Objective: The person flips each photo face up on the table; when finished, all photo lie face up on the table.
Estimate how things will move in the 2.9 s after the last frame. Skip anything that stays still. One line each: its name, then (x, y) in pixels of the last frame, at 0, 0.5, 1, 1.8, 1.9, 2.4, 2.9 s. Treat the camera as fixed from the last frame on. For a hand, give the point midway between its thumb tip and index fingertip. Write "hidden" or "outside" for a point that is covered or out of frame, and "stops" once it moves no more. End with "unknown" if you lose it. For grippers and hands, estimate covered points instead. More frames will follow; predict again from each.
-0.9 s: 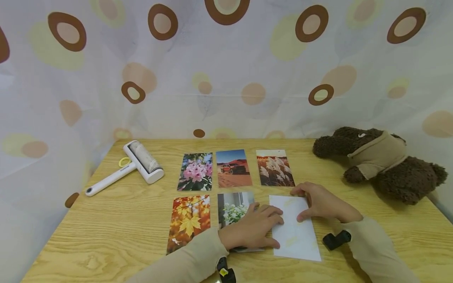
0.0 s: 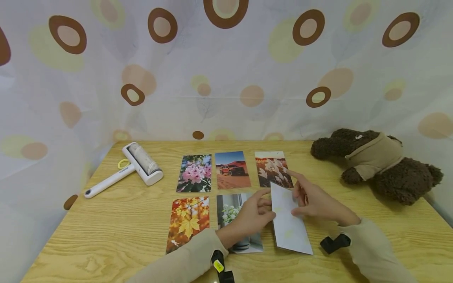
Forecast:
left hand: (278, 197) (285, 195) (292, 208) (288, 222) (288, 223) stops
right hand: (290, 189) (285, 191) (292, 191) (296, 198) (296, 199) (293, 204) (293, 204)

